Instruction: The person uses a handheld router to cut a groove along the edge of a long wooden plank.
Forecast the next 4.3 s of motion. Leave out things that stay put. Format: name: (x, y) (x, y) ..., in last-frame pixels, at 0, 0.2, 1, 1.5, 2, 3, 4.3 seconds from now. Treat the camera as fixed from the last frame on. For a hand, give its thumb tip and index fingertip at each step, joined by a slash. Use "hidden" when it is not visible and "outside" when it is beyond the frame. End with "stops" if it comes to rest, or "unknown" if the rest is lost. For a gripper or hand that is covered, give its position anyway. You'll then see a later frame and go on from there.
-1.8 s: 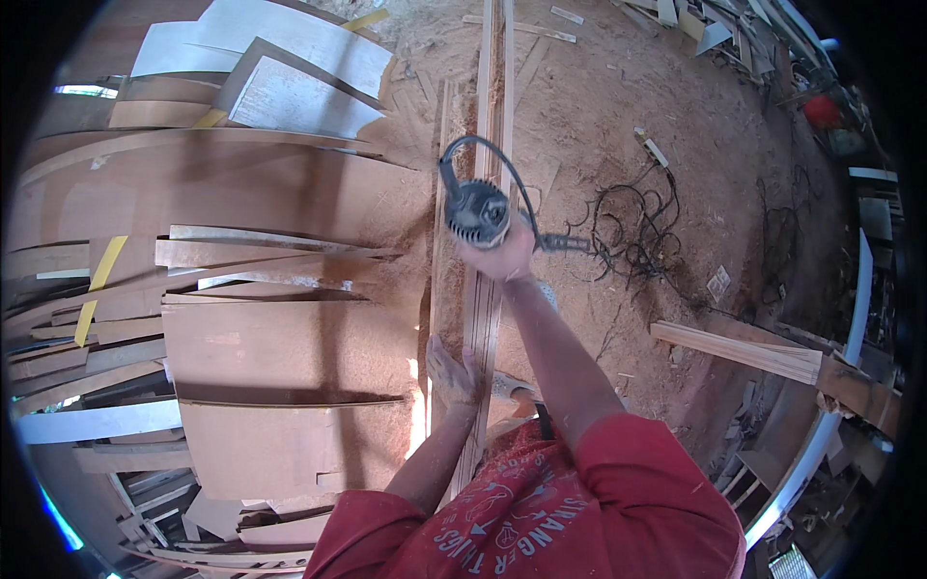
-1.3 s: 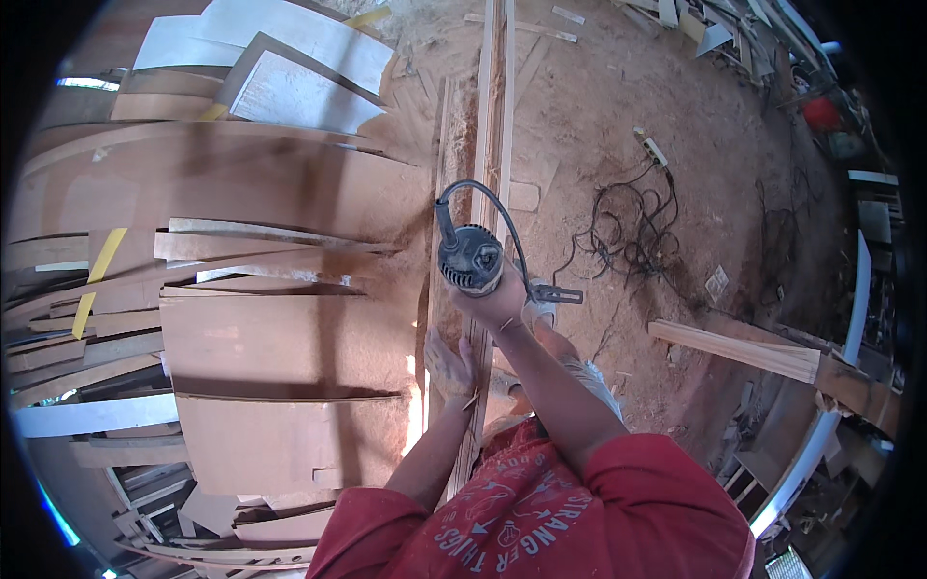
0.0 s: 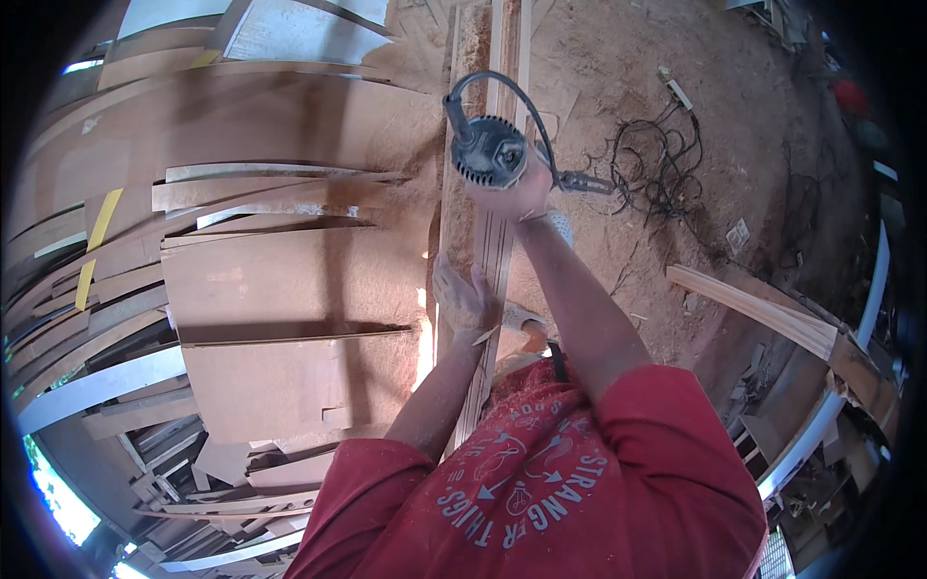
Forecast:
corded handheld router: (491, 156) (494, 126) (476, 172) (492, 52) outside (483, 116) (485, 155)
left hand: (478, 265)/(443, 251) (476, 266)/(443, 251) (475, 267)/(445, 251) (477, 272)/(442, 255) (477, 280)/(442, 264) (470, 287)/(434, 272) (464, 360)/(434, 348)
right hand: (464, 178)/(491, 139) (467, 150)/(493, 113) (458, 187)/(488, 149) (467, 72)/(497, 45) outside (458, 160)/(488, 139) (459, 189)/(490, 166)

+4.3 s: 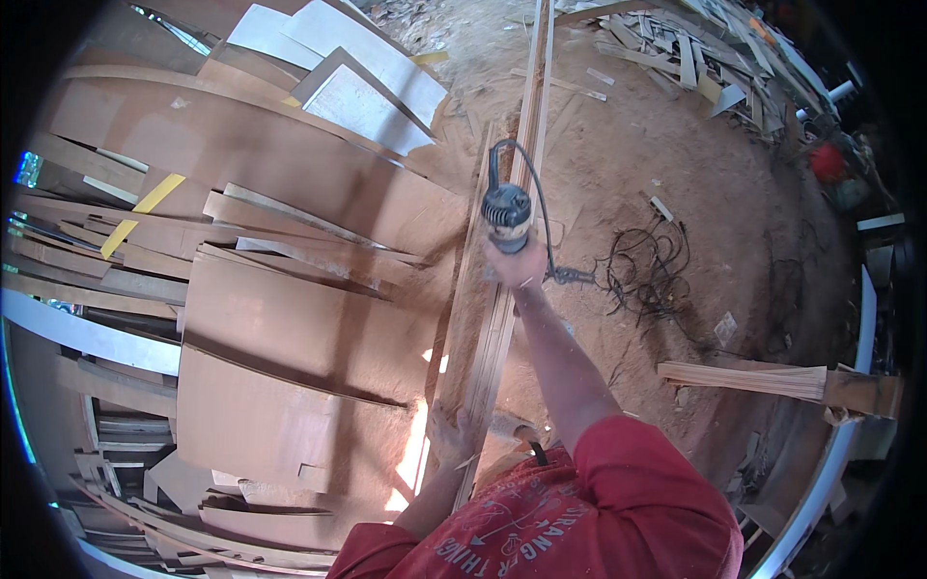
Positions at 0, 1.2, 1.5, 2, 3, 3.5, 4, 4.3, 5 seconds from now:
corded handheld router: (507, 217) (512, 198) (492, 264) (502, 238) (499, 252) (515, 180) (494, 260) (514, 189) (502, 260)
right hand: (485, 239)/(509, 228) (488, 220)/(513, 203) (473, 279)/(499, 263) (480, 253)/(502, 231) (479, 265)/(503, 238) (489, 204)/(514, 193) (479, 271)/(502, 244) (494, 204)/(516, 183) (479, 269)/(507, 236)

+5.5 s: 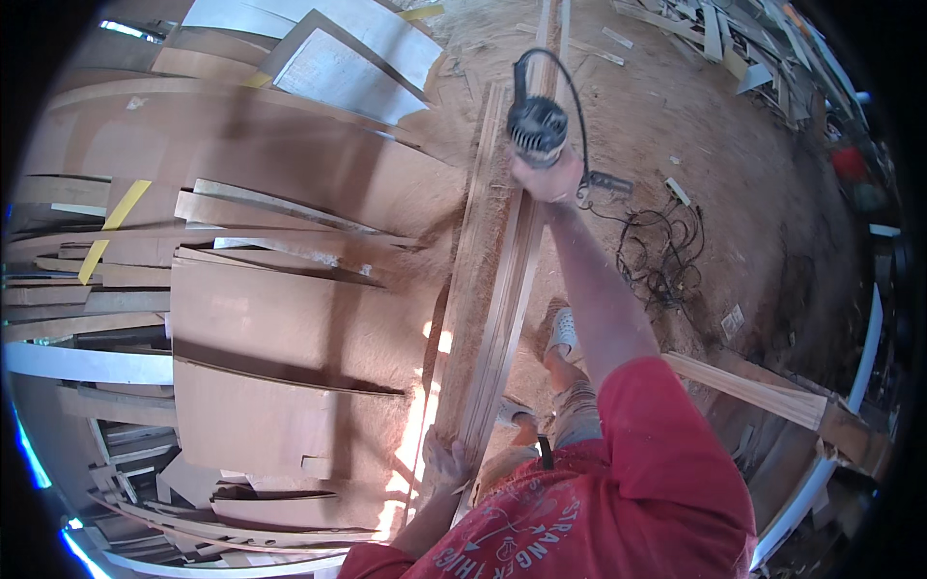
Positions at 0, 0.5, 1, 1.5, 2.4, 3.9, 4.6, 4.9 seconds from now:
corded handheld router: (537, 133) (543, 95) (502, 306) (496, 347) (512, 246) (481, 334) (512, 235) (491, 299)
right hand: (505, 153)/(533, 129) (510, 124)/(535, 109) (467, 334)/(497, 312) (464, 364)/(488, 340) (475, 281)/(507, 256) (458, 352)/(490, 324) (480, 267)/(511, 235) (462, 330)/(496, 302)

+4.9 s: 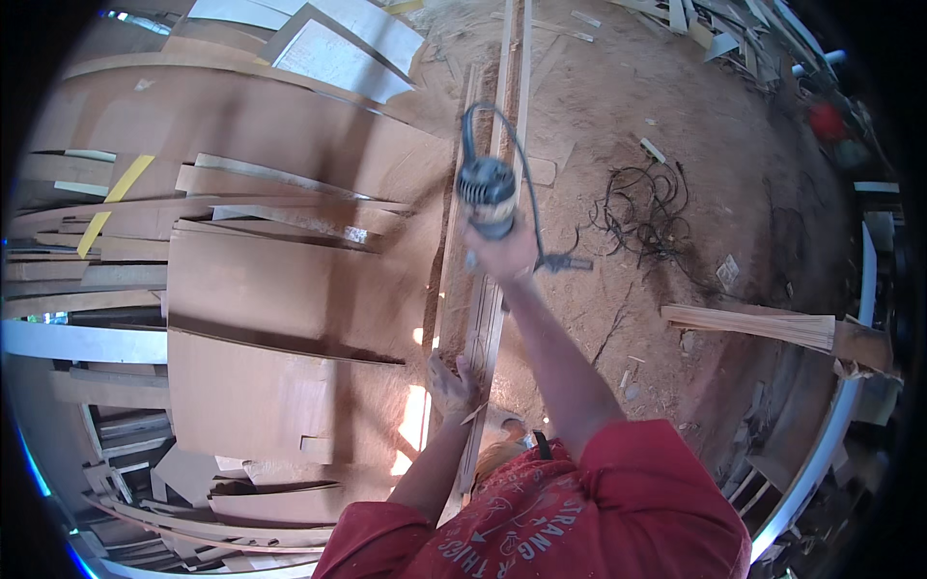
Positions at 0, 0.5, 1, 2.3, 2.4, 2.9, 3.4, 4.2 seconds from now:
corded handheld router: (488, 195) (488, 215) (489, 178) (509, 68) (512, 65) (488, 236) (477, 293) (487, 209)
left hand: (464, 357)/(437, 350) (463, 357)/(436, 349) (462, 355)/(437, 347) (464, 367)/(436, 356) (465, 364)/(438, 354) (465, 352)/(440, 343) (456, 405)/(430, 391) (459, 412)/(432, 397)
right hand: (463, 222)/(493, 204) (467, 232)/(491, 201) (463, 210)/(492, 189) (480, 91)/(509, 78) (482, 90)/(510, 78) (461, 262)/(487, 248) (452, 319)/(479, 304) (460, 242)/(492, 220)

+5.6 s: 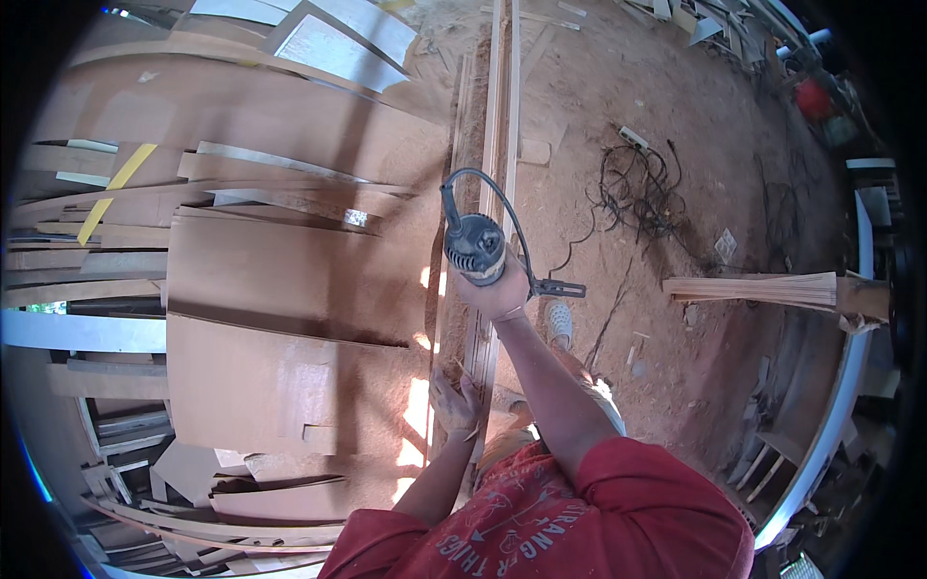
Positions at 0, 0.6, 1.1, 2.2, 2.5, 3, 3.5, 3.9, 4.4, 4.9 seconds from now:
corded handheld router: (477, 250) (498, 150) (483, 254) (481, 258) (488, 225) (497, 137) (477, 255) (491, 161) (507, 49) (498, 118)
right hand: (456, 262)/(483, 240) (469, 181)/(495, 160) (460, 268)/(484, 246) (458, 273)/(484, 246) (467, 242)/(489, 209) (469, 171)/(497, 148) (456, 266)/(484, 237) (468, 175)/(491, 147) (480, 72)/(504, 61) (469, 149)/(498, 138)

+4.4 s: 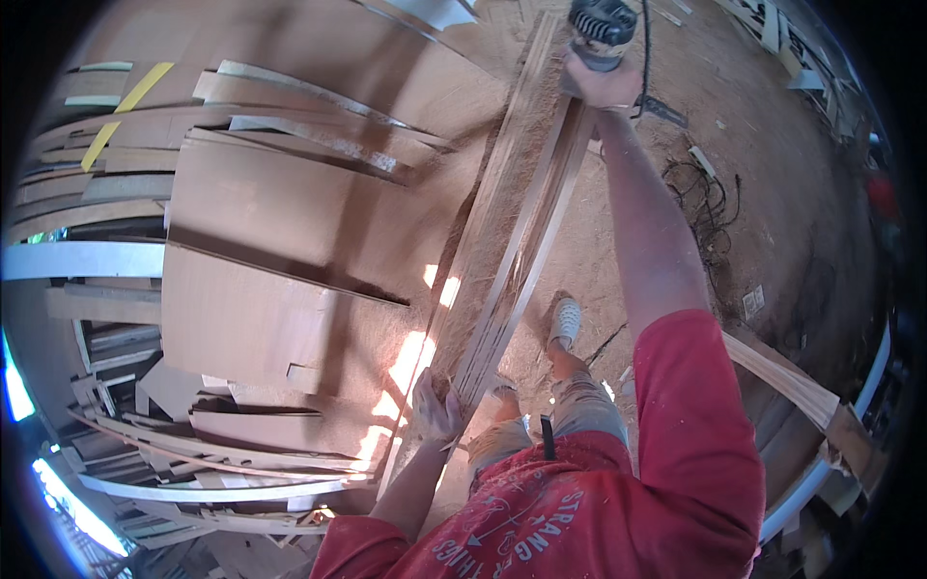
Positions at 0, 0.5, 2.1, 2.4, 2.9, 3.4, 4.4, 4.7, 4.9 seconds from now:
corded handheld router: (601, 33) (567, 123) (519, 245) (487, 314) (495, 294) (490, 295) (502, 263) (457, 367) (460, 356)
left hand: (453, 392)/(426, 370) (457, 388)/(432, 366) (443, 405)/(424, 382) (444, 404)/(424, 382) (442, 410)/(423, 387) stops
right hand: (559, 52)/(594, 45) (519, 155)/(560, 143) (473, 274)/(521, 250) (450, 334)/(492, 309) (458, 316)/(500, 288) (457, 318)/(499, 296) (462, 293)/(512, 262) (434, 376)/(465, 350) (439, 363)/(467, 343)

